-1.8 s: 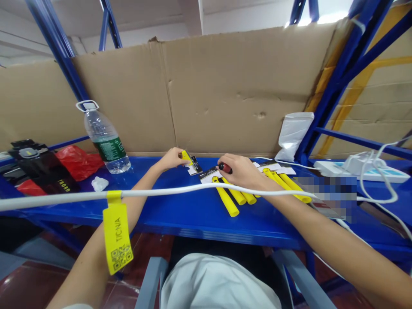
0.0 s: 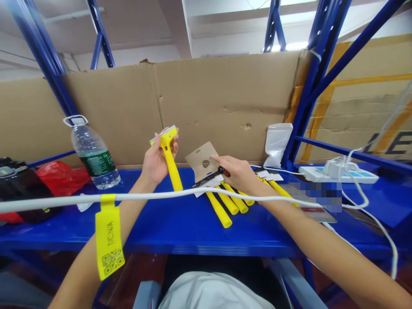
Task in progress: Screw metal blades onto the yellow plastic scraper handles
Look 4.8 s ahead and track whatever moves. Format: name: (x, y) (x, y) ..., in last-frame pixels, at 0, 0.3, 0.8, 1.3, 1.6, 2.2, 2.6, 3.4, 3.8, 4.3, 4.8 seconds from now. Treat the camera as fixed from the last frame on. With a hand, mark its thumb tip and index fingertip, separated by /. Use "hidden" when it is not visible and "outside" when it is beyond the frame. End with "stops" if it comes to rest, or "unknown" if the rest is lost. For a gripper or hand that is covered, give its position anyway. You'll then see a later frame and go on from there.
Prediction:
red and black screwdriver: (224, 172) (211, 191) (217, 178) (233, 162) (231, 162) (232, 165) (229, 184) (225, 171) (223, 205) (266, 183) (258, 176)
yellow plastic scraper: (171, 160) (176, 160) (194, 168) (212, 189) (212, 190) (202, 181) (199, 178) (209, 171) (205, 199) (203, 208) (203, 208)
black and white card sleeve: (203, 161) (191, 181) (199, 174) (205, 161) (205, 163) (193, 150) (182, 170) (187, 161) (187, 180) (196, 186) (187, 188)
yellow plastic scraper: (282, 192) (282, 192) (282, 192) (282, 192) (282, 192) (282, 192) (282, 192) (282, 192) (282, 192) (274, 194) (270, 195)
black and white card sleeve: (274, 178) (274, 178) (274, 178) (274, 178) (274, 178) (274, 178) (274, 178) (274, 178) (274, 178) (261, 173) (252, 169)
left hand: (160, 131)/(169, 129) (161, 132)/(166, 125) (185, 143)/(193, 147) (204, 167)/(207, 163) (191, 146)/(207, 159) (193, 158)/(192, 147) (179, 164)/(179, 162) (194, 166)/(193, 162) (189, 180)/(188, 178) (198, 188)/(203, 175) (222, 218)/(230, 203)
right hand: (226, 170)/(212, 162) (215, 188)/(201, 187) (211, 176)/(215, 178) (216, 158)/(226, 161) (215, 159)/(224, 162) (209, 165)/(210, 162) (200, 186)/(185, 168) (215, 176)/(213, 159) (206, 212)/(205, 200) (249, 186)/(258, 181) (243, 178)/(254, 177)

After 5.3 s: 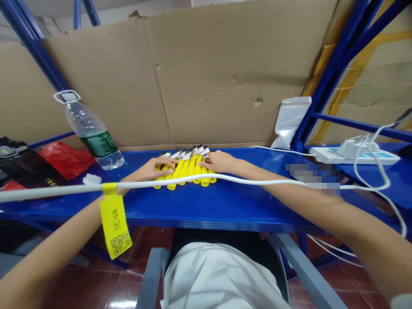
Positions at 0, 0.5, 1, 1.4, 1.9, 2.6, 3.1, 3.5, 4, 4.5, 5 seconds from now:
red and black screwdriver: (208, 160) (216, 153) (225, 150) (236, 145) stops
yellow plastic scraper: (159, 179) (145, 169) (149, 162) (146, 168) (140, 166) (137, 167) stops
black and white card sleeve: (170, 162) (153, 157) (149, 158) (150, 158) (145, 157) stops
yellow plastic scraper: (212, 173) (201, 169) (201, 169) (207, 163) (224, 141) (213, 151) (218, 161) (218, 152) (214, 151) (211, 158) (217, 161)
black and white card sleeve: (206, 152) (204, 156) (204, 156) (206, 155) (216, 122) (218, 142) (229, 149) (235, 137) (227, 148) (217, 160) (224, 169)
bunch of yellow scrapers: (185, 170) (175, 169) (175, 167) (174, 163) (165, 163) (160, 166) stops
left hand: (175, 172)/(175, 171) (158, 167)/(156, 165) (167, 174)/(167, 171) (201, 185)/(200, 173) (196, 170)/(194, 161) (210, 151)/(205, 147) (218, 159)/(215, 160) (218, 154)/(211, 157) (215, 147)/(211, 154) (218, 155)/(213, 142) (216, 156)/(210, 162)
right hand: (198, 164)/(208, 162) (221, 157)/(216, 156) (215, 153)/(216, 149) (203, 172)/(208, 163) (227, 150)/(223, 146) (213, 160)/(216, 160) (213, 164)/(215, 158) (228, 144)/(230, 144) (238, 133)/(239, 139) (226, 147)/(228, 147) (235, 143)/(235, 144)

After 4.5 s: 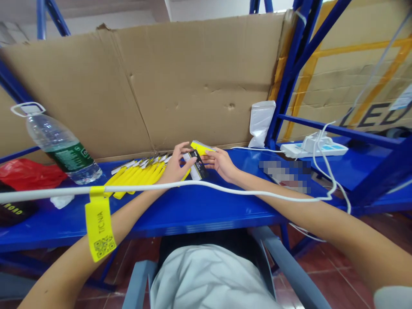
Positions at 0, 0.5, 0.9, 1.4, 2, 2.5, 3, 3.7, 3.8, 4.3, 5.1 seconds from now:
red and black screwdriver: (202, 151) (202, 151) (202, 151) (202, 151) (206, 151) (208, 151) (214, 137) (203, 156) (201, 157) (192, 162) (173, 163)
yellow plastic scraper: (192, 163) (199, 165) (211, 153) (214, 143) (187, 164) (184, 172) (184, 186) stops
black and white card sleeve: (195, 165) (203, 173) (200, 180) (193, 163) (192, 158) stops
left hand: (196, 160)/(191, 147) (195, 160)/(190, 167) (198, 166)/(189, 173) (190, 160)/(186, 155) (196, 158)/(193, 154) (194, 154)/(193, 157) (203, 171)/(201, 171) (205, 175)/(205, 175) (205, 175)/(204, 175) (205, 175)/(205, 176) (201, 176)/(204, 177)
right hand: (204, 152)/(206, 152) (212, 147)/(212, 148) (225, 141)/(224, 141) (233, 135)/(231, 135) (205, 147)/(205, 151) (207, 153)/(209, 150) (216, 127)/(219, 131) (209, 140)/(218, 142) (209, 140)/(218, 142) (213, 145)/(216, 145) (195, 152)/(203, 142)

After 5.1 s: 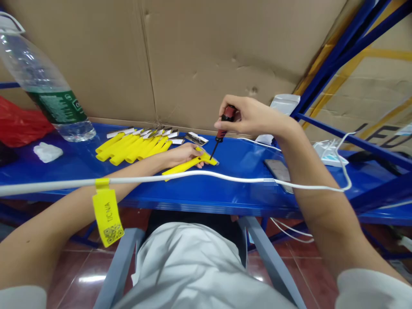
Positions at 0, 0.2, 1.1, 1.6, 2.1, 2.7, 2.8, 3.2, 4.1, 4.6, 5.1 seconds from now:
red and black screwdriver: (224, 125) (218, 123) (222, 116) (221, 118) (216, 116) (221, 115) (220, 115) (220, 114) (216, 114) stops
left hand: (207, 157)/(209, 159) (204, 153)/(207, 153) (201, 145)/(205, 149) (198, 144)/(204, 149) stops
right hand: (212, 129)/(221, 120) (208, 123)/(217, 121) (209, 110)/(225, 112) (214, 113)/(216, 108) (210, 111)/(206, 105) (213, 109)/(215, 106) (213, 111)/(212, 105) (210, 110)/(215, 106) stops

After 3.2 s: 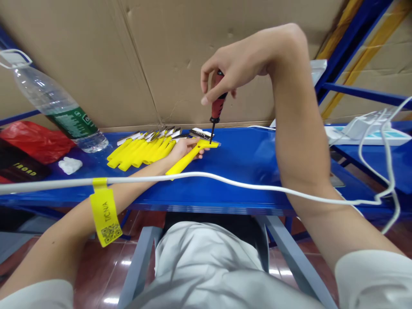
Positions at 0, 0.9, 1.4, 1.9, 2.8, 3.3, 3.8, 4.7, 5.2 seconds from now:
left hand: (200, 139)/(207, 142) (200, 139)/(208, 142) (200, 138)/(209, 142) (200, 139)/(210, 142) (199, 138)/(210, 140) (198, 137)/(210, 141) (199, 134)/(215, 143) stops

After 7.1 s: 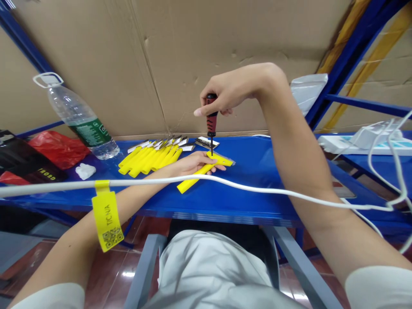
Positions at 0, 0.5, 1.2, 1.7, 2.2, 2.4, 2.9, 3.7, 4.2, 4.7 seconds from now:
right hand: (200, 122)/(211, 117) (203, 121)/(212, 116) (203, 117)/(210, 115) (209, 118)/(210, 116) (209, 115)/(212, 115) (202, 116)/(214, 115) (205, 122)/(211, 116) stops

